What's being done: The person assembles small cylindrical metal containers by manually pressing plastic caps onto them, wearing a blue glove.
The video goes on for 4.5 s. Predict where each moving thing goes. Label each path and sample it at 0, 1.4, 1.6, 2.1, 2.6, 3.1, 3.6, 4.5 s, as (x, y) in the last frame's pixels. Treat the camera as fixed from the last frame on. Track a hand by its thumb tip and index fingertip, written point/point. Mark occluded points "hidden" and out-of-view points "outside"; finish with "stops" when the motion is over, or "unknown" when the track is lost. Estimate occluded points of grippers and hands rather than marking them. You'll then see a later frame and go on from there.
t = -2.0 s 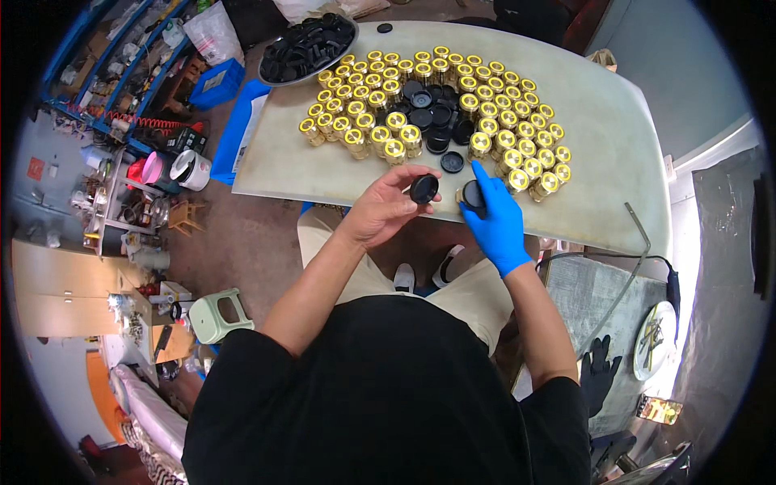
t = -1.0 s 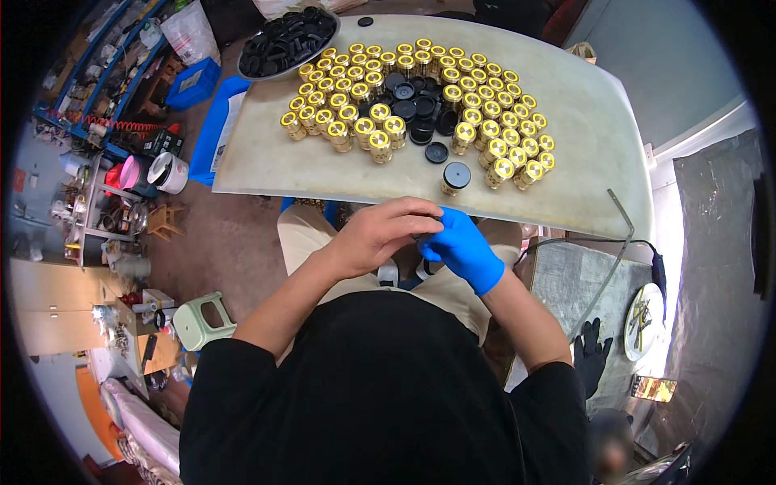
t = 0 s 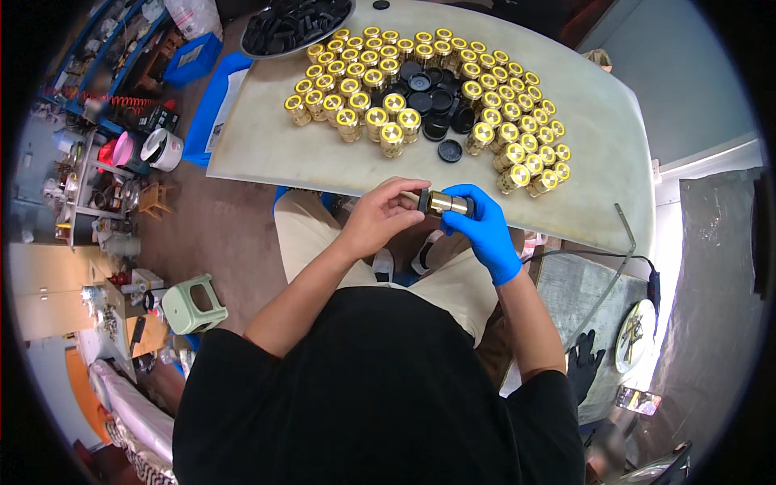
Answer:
brass cylinder with black end cap: (450, 204) (444, 221) (436, 231) (417, 234) (434, 234) (418, 231) (435, 232) (440, 223)
black plastic cap: (423, 200) (419, 214) (415, 230) (417, 231) (418, 231) (418, 230) (418, 229) (418, 215)
left hand: (419, 218)/(427, 186) (419, 238)/(420, 213) (409, 242)/(418, 213) (408, 229)/(419, 222) (417, 247)/(430, 214) (409, 215)/(420, 227) (419, 245)/(429, 211) (418, 226)/(424, 208)
right hand: (445, 215)/(448, 197) (435, 232)/(438, 209) (430, 238)/(429, 221) (429, 250)/(419, 229) (438, 225)/(427, 220) (428, 250)/(418, 229) (437, 226)/(428, 223) (433, 229)/(435, 213)

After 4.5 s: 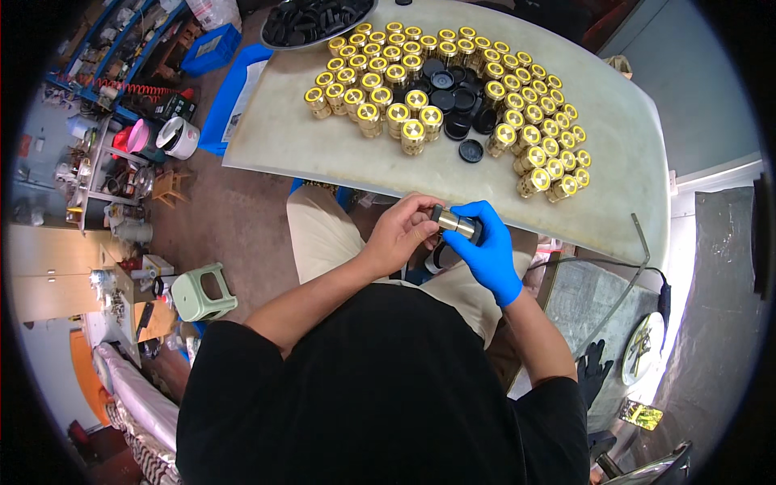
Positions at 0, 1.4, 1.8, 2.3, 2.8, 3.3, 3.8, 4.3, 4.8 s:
brass cylinder with black end cap: (458, 224) (497, 178) stops
black plastic cap: (436, 215) (429, 190) (444, 203) (450, 218) (444, 222) (444, 225) (442, 222) (436, 241) (424, 224)
left hand: (437, 225)/(443, 208) (424, 205)/(433, 173) (433, 222)/(449, 192) (441, 234)/(460, 211) (440, 221)/(452, 210) (441, 228)/(454, 228) (439, 232)/(446, 204) (429, 220)/(449, 240) (412, 197)/(436, 236)
right hand: (451, 230)/(454, 213) (462, 210)/(454, 209) (456, 212)/(445, 207) (453, 219)/(447, 219) (452, 215)/(458, 212) (452, 218)/(453, 212) (452, 219)/(458, 217) (443, 227)/(451, 208) (489, 194)/(517, 161)

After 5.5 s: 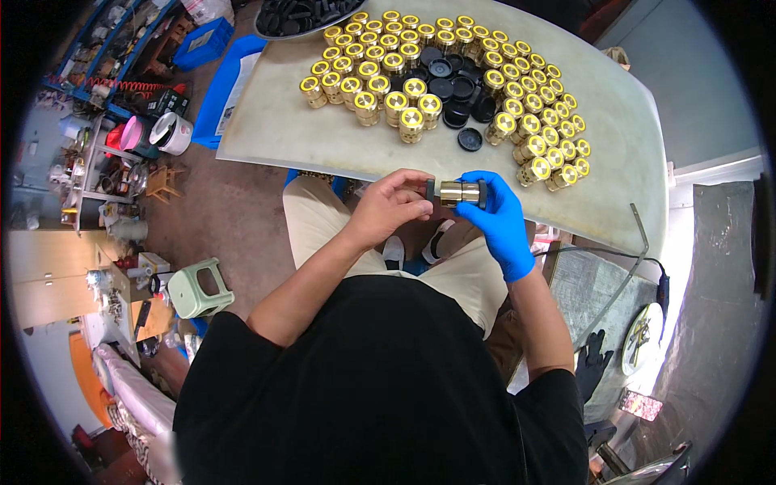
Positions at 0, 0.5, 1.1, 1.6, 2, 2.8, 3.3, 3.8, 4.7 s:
brass cylinder with black end cap: (462, 193) (460, 197) (459, 209) (454, 206) (456, 205) (459, 217) (495, 205) (614, 190) (615, 189)
black plastic cap: (430, 190) (436, 192) (439, 206) (434, 201) (434, 199) (443, 217) (474, 210) (601, 193) (604, 192)
brass cylinder: (535, 171) (535, 171) (535, 171) (535, 171) (535, 171) (535, 171) (535, 171) (535, 171) (500, 181)
black plastic cap: (469, 139) (469, 139) (469, 139) (469, 139) (469, 139) (469, 139) (469, 139) (480, 143) (446, 182)
left hand: (427, 204)/(431, 179) (433, 205)/(438, 181) (429, 213)/(447, 192) (434, 212)/(434, 197) (431, 218)/(433, 196) (444, 230)/(443, 195) (470, 235)/(474, 185) (478, 157)/(487, 129) (441, 197)/(448, 166)
right hand: (461, 206)/(468, 177) (454, 212)/(457, 184) (462, 197)/(453, 194) (452, 207)/(453, 193) (452, 212)/(453, 194) (456, 209)/(454, 198) (490, 202)/(490, 190) (606, 185)/(623, 178) (492, 190)/(504, 173)

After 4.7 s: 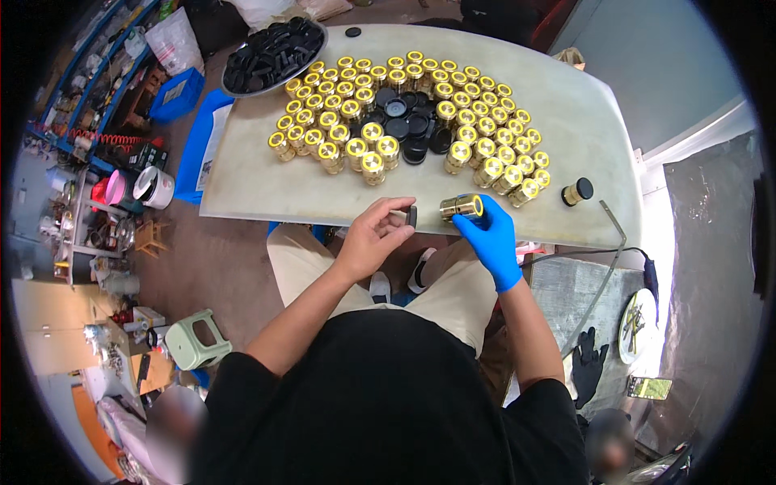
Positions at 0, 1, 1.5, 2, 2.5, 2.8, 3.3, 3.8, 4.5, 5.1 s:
brass cylinder: (462, 207) (443, 226) (441, 234) (439, 233) (443, 233) (470, 207) (476, 217) (466, 213) (455, 219) (453, 220)
black plastic cap: (411, 217) (424, 223) (422, 236) (416, 234) (423, 234) (458, 198) (473, 212) (484, 216) (473, 222) (471, 224)
black plastic cap: (415, 149) (415, 149) (415, 149) (415, 149) (415, 149) (415, 149) (420, 189) (404, 208) (433, 215) (432, 215)
left hand: (409, 232)/(412, 202) (416, 243)/(428, 225) (419, 247)/(426, 221) (418, 250)/(413, 216) (422, 245)/(426, 211) (426, 198)/(424, 169) (418, 204)/(420, 172) (397, 219)/(400, 204) (427, 228)/(433, 199) (426, 225)/(431, 202)
right hand: (457, 216)/(467, 198) (440, 227)/(432, 220) (438, 231)/(429, 224) (433, 239)/(429, 224) (442, 233)/(438, 219) (460, 218)/(469, 181) (461, 225)/(473, 198) (459, 221)/(465, 200) (447, 231)/(453, 206) (446, 229)/(447, 209)

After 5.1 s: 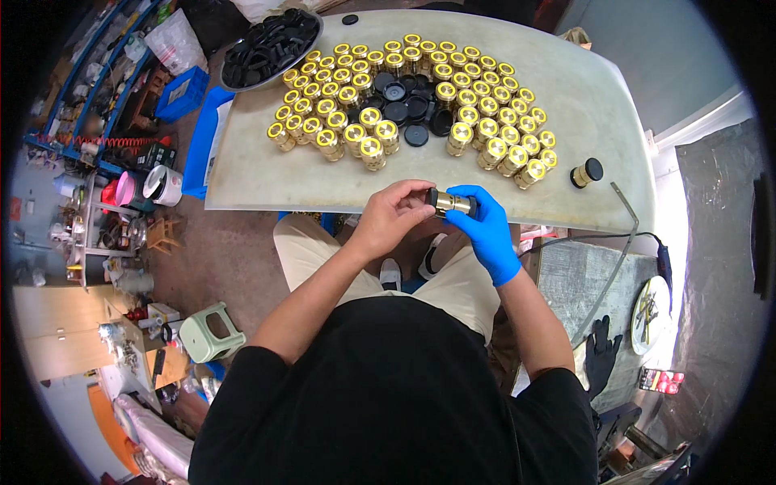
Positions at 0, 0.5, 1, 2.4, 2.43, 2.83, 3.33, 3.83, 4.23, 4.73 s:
brass cylinder with black end cap: (586, 173) (586, 173) (586, 173) (586, 173) (589, 155) (602, 102) stops
brass cylinder: (455, 204) (453, 206) (447, 208) (581, 177) (581, 169) (596, 114) stops
black plastic cap: (473, 207) (471, 208) (466, 210) (586, 176) (586, 167) (603, 108) stops
black plastic cap: (432, 199) (431, 204) (425, 205) (567, 183) (567, 175) hidden hidden hidden hidden hidden
black plastic cap: (415, 135) (415, 135) (415, 135) (415, 135) (415, 135) (415, 135) (420, 147) (421, 192) (425, 200) (429, 201)
brass cylinder: (530, 173) (530, 173) (530, 173) (530, 173) (530, 173) (530, 173) (527, 175) (477, 189) (449, 207) (452, 208)
left hand: (428, 210)/(432, 186) (429, 215)/(434, 196) (424, 217)/(426, 186) (407, 241)/(412, 238) (407, 241)/(412, 239) (409, 233)/(414, 220) (434, 175)/(431, 153) (421, 210)/(426, 182) (423, 214)/(429, 187) (425, 214)/(432, 190)
right hand: (449, 214)/(450, 193) (448, 214)/(450, 195) (445, 211)/(442, 197) (567, 179)/(603, 168) (567, 170)/(603, 161) (580, 137)/(586, 131) (531, 193)/(536, 180) (469, 198)/(479, 180) (444, 218)/(447, 190) (446, 216)/(450, 192)

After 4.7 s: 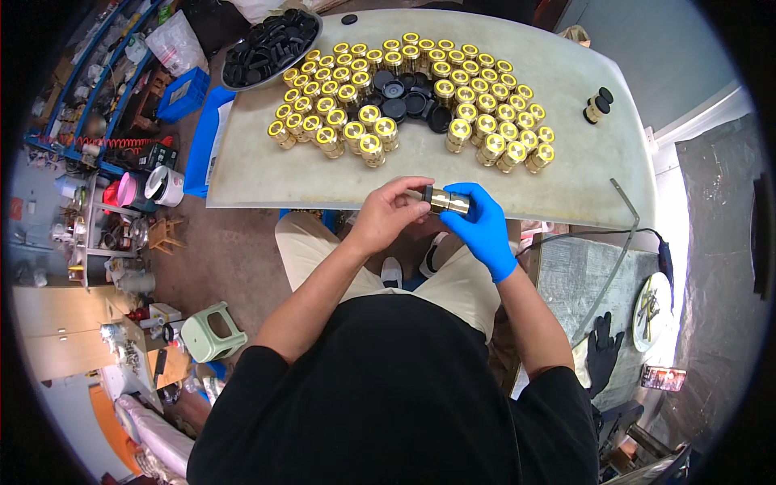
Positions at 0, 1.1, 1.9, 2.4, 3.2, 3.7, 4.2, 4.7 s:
black plastic cap: (428, 196) (428, 208) (429, 209) (433, 216) (427, 201) (429, 205) (410, 185) (434, 208)
brass cylinder: (451, 202) (451, 210) (452, 210) (455, 215) (451, 205) (450, 210) (489, 179) (485, 180)
left hand: (424, 210)/(431, 187) (428, 220)/(433, 196) (428, 226)/(429, 193) (433, 230)/(444, 200) (427, 220)/(430, 188) (426, 222)/(436, 192) (411, 204)/(411, 169) (428, 229)/(436, 194)
right hand: (446, 212)/(450, 188) (450, 210)/(442, 203) (449, 216)/(447, 197) (452, 210)/(442, 205) (445, 217)/(447, 191) (446, 212)/(442, 201) (480, 189)/(492, 154) (440, 211)/(441, 196)

